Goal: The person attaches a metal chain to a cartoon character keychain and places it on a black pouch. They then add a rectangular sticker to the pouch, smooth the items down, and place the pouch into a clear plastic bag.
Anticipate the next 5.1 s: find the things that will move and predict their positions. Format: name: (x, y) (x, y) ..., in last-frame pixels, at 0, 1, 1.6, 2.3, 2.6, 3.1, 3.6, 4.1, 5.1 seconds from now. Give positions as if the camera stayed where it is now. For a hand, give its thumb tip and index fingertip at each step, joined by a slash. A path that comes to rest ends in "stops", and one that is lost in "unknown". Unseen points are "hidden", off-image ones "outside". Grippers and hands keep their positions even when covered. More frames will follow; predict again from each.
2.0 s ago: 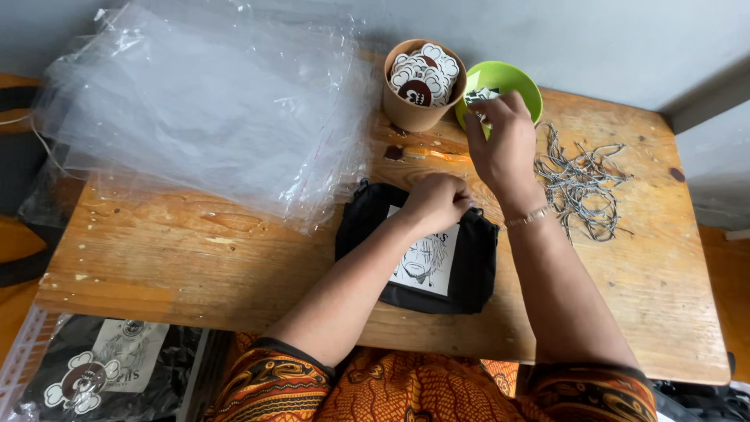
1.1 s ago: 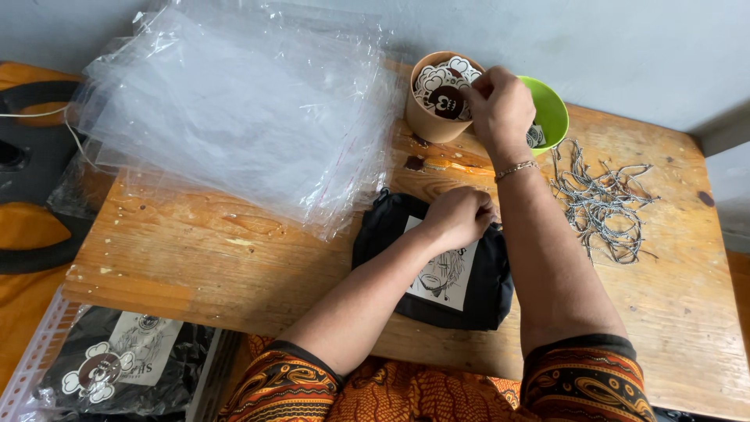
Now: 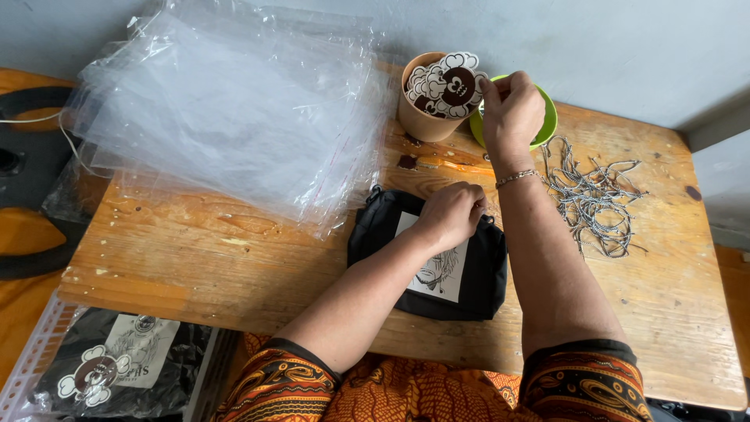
skull-and-crossbones cartoon tag: (458, 84) (510, 222) (476, 230) (486, 237) (481, 243) (482, 241) (484, 241) (483, 241) (474, 235)
short metal chain: hidden (506, 162) (506, 162) (506, 162) (506, 162) (501, 163) (507, 161) (516, 172) (504, 190)
left hand: (475, 207)/(479, 212) (486, 173)/(489, 213) (487, 203)/(476, 215) (478, 215)/(471, 221) (482, 222)/(471, 225) (481, 219)/(470, 223) (479, 219)/(473, 223) (478, 216)/(473, 222) (489, 197)/(494, 184)
right hand: (484, 79)/(495, 92) (531, 236)/(539, 225) (485, 252)/(492, 242) (505, 214)/(497, 210) (496, 177)/(493, 159) (497, 180)/(498, 175) (490, 166)/(491, 160) (512, 176)/(516, 175) (510, 196)/(511, 188)

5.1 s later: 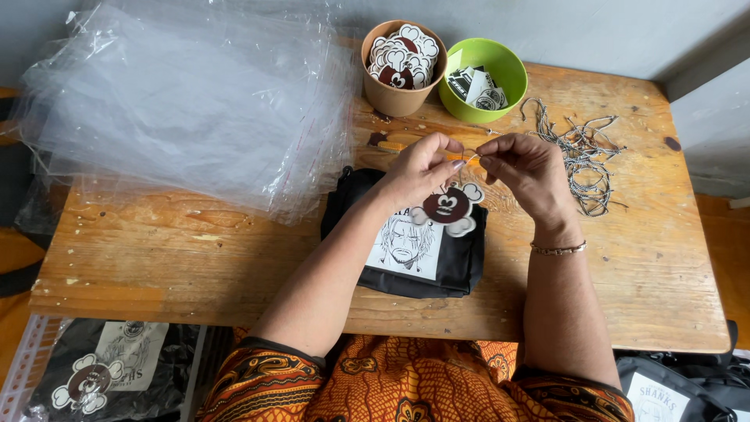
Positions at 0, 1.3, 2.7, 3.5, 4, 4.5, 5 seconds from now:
skull-and-crossbones cartoon tag: (446, 206) (440, 210) (457, 179) (457, 166) (458, 171) (461, 174) (459, 183)
left hand: (459, 166)/(464, 152) (459, 178)/(461, 186) (458, 143)/(454, 151) (450, 153)/(456, 145) (456, 160)/(464, 148) (458, 165)/(470, 134) (471, 172)/(474, 157)

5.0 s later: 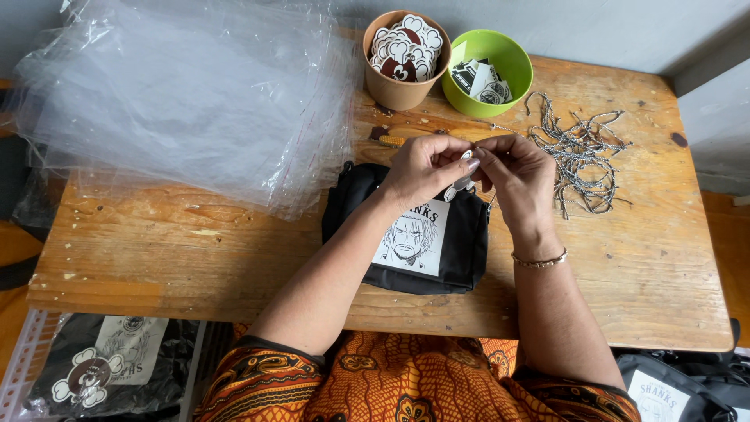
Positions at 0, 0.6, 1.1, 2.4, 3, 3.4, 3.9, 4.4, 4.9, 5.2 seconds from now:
skull-and-crossbones cartoon tag: (462, 178) (459, 181) (462, 188) (453, 194) (451, 207) (455, 210) (460, 219) (459, 220) (455, 224) (452, 238)
short metal chain: (472, 150) (466, 152) (468, 155) (454, 162) (463, 169) (473, 177) (464, 175) (455, 173) (455, 179) (461, 206)
left hand: (474, 166)/(477, 151) (468, 154)/(474, 158) (473, 161)/(475, 161) (452, 165)/(455, 142) (468, 178)/(466, 174) (466, 186)/(469, 182) (450, 186)/(470, 178) (441, 171)/(459, 147) (451, 164)/(461, 151) (451, 164)/(455, 156)
right hand: (476, 151)/(476, 151) (468, 155)/(471, 155) (467, 161)/(472, 159) (459, 170)/(459, 167) (473, 177)/(465, 162) (479, 154)/(477, 161) (473, 171)/(465, 164) (462, 171)/(457, 166) (457, 180)/(454, 178) (465, 201)/(462, 212)

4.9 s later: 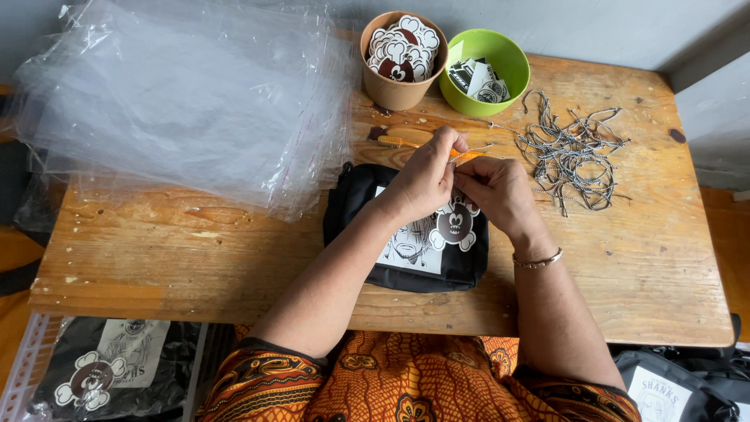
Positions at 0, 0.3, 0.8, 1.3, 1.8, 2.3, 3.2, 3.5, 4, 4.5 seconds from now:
skull-and-crossbones cartoon tag: (455, 223) (452, 237) (444, 238) (434, 237) (436, 237) (436, 238) (435, 236) (437, 235) (432, 220) (454, 223)
short metal chain: (454, 178) (460, 205) (453, 203) (451, 209) (450, 210) (443, 209) (444, 202) (449, 202) (451, 191) hidden
left hand: (450, 164)/(460, 150) (449, 163)/(453, 155) (446, 187)/(448, 174) (460, 178)/(465, 180) (461, 183)/(456, 179) (443, 176)/(439, 177) (429, 184)/(449, 188) (432, 181)/(450, 185) (441, 169)/(447, 166) (451, 173)/(459, 161)
right hand: (456, 179)/(452, 177) (464, 200)/(462, 211) (458, 204)/(455, 213) (447, 210)/(445, 215) (446, 210)/(445, 217) (448, 210)/(445, 213) (447, 206)/(444, 210) (455, 202)/(449, 204) (453, 194)/(450, 193) (465, 182)/(463, 178)

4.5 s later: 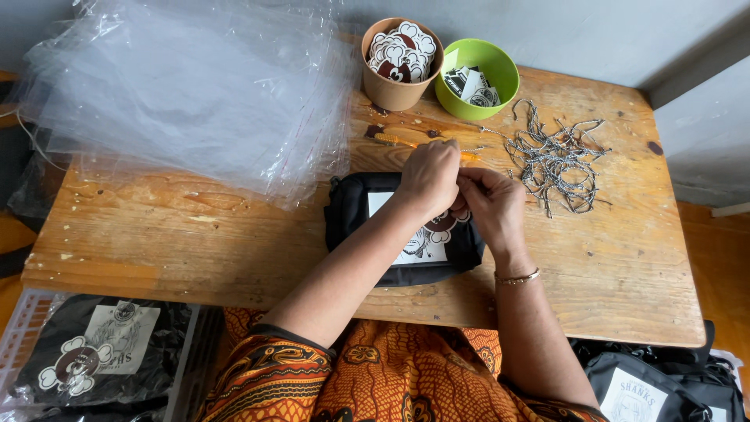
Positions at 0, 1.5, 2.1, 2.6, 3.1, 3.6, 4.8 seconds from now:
left hand: (442, 170)/(450, 159) (440, 170)/(447, 156) (439, 170)/(448, 155) (434, 168)/(447, 155) (432, 170)/(445, 153) (434, 170)/(439, 146) (441, 165)/(450, 155)

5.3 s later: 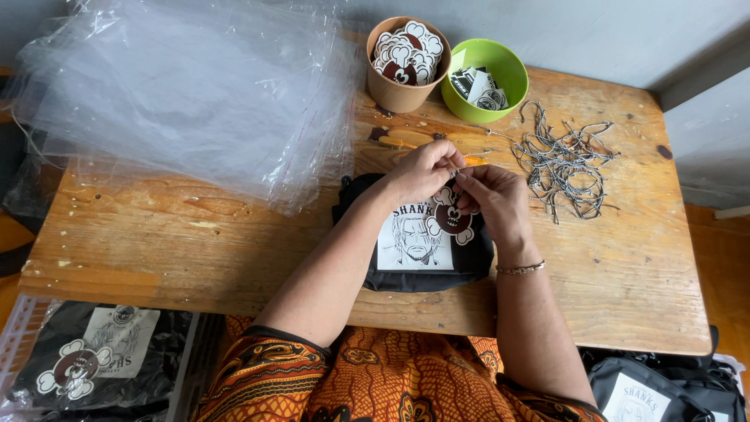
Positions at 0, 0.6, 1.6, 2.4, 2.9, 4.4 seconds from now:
left hand: (449, 169)/(460, 164) (450, 164)/(460, 157) (452, 174)/(461, 174) (447, 165)/(450, 155) (443, 169)/(442, 152) (459, 179)/(460, 178)

